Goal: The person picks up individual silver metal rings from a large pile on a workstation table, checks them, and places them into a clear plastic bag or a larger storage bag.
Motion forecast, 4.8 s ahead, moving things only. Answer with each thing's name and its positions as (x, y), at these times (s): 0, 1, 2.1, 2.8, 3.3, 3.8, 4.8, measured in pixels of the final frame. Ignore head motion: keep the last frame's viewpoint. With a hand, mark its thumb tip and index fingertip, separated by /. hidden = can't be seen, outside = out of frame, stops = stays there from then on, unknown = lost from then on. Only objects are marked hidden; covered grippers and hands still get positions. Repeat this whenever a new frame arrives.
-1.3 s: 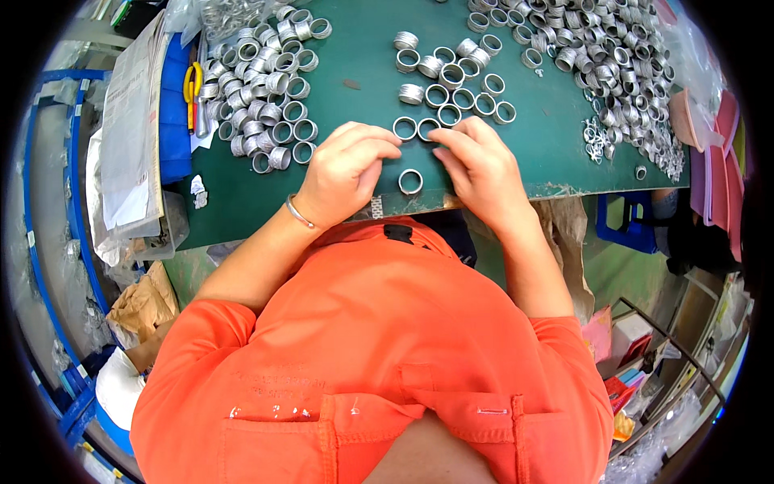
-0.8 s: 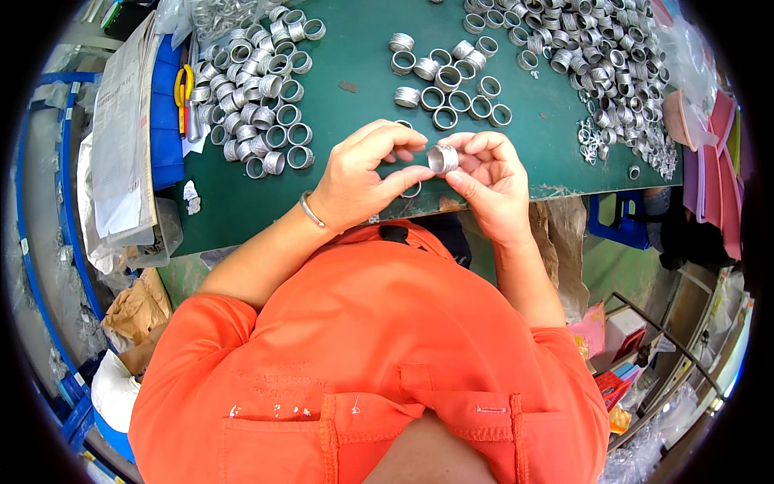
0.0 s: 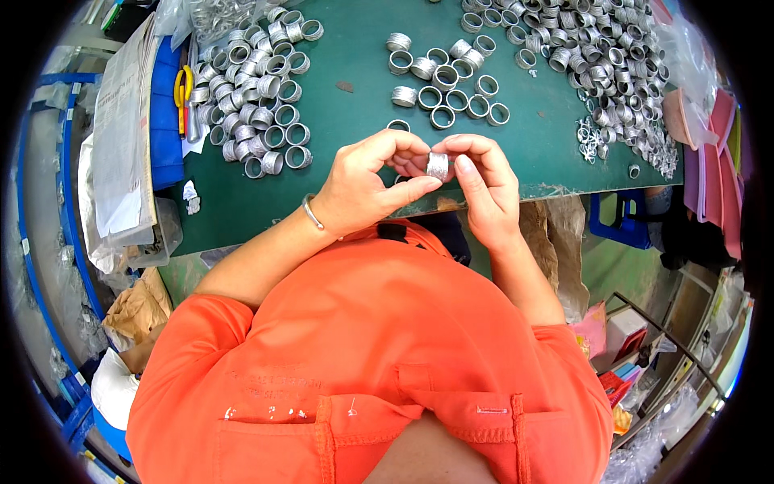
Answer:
silver metal ring: (404, 96) (406, 121) hidden hidden hidden hidden hidden
silver metal ring: (473, 58) (473, 58) (476, 58) (486, 120) (469, 133) (560, 236) hidden
silver metal ring: hidden hidden hidden hidden hidden (418, 76) (444, 88)
left hand: (432, 189)/(426, 150) (397, 117)/(410, 105) (415, 101)/(430, 75) (452, 112)/(451, 86) (456, 157)/(455, 100) (408, 194)/(407, 161) (428, 99)/(416, 55)
right hand: (450, 171)/(448, 147) (427, 133)/(431, 128) (469, 67)/(478, 58) (476, 140)/(509, 91) (486, 136)/(481, 120) (569, 230)/(576, 227) outside

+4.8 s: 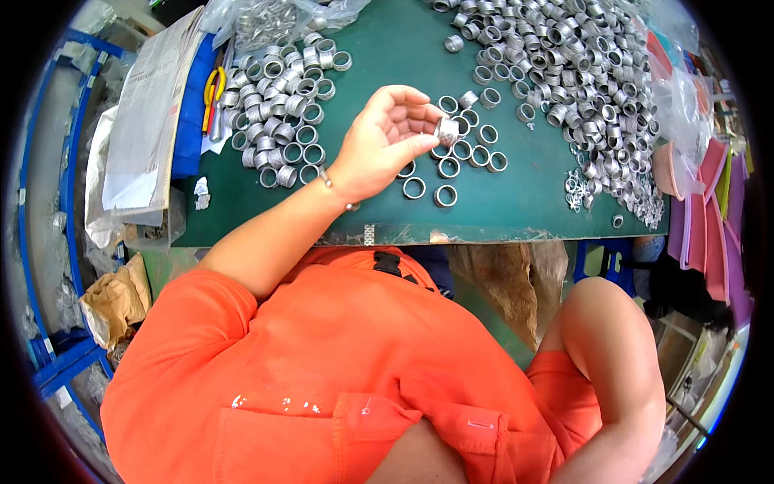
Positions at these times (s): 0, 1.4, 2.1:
silver metal ring: (497, 161) (497, 161) (463, 199)
left hand: (431, 139)/(426, 99) (423, 163)/(427, 150) (455, 210)/(454, 173)
right hand: outside (507, 185)/(512, 178) (469, 209)/(494, 185)

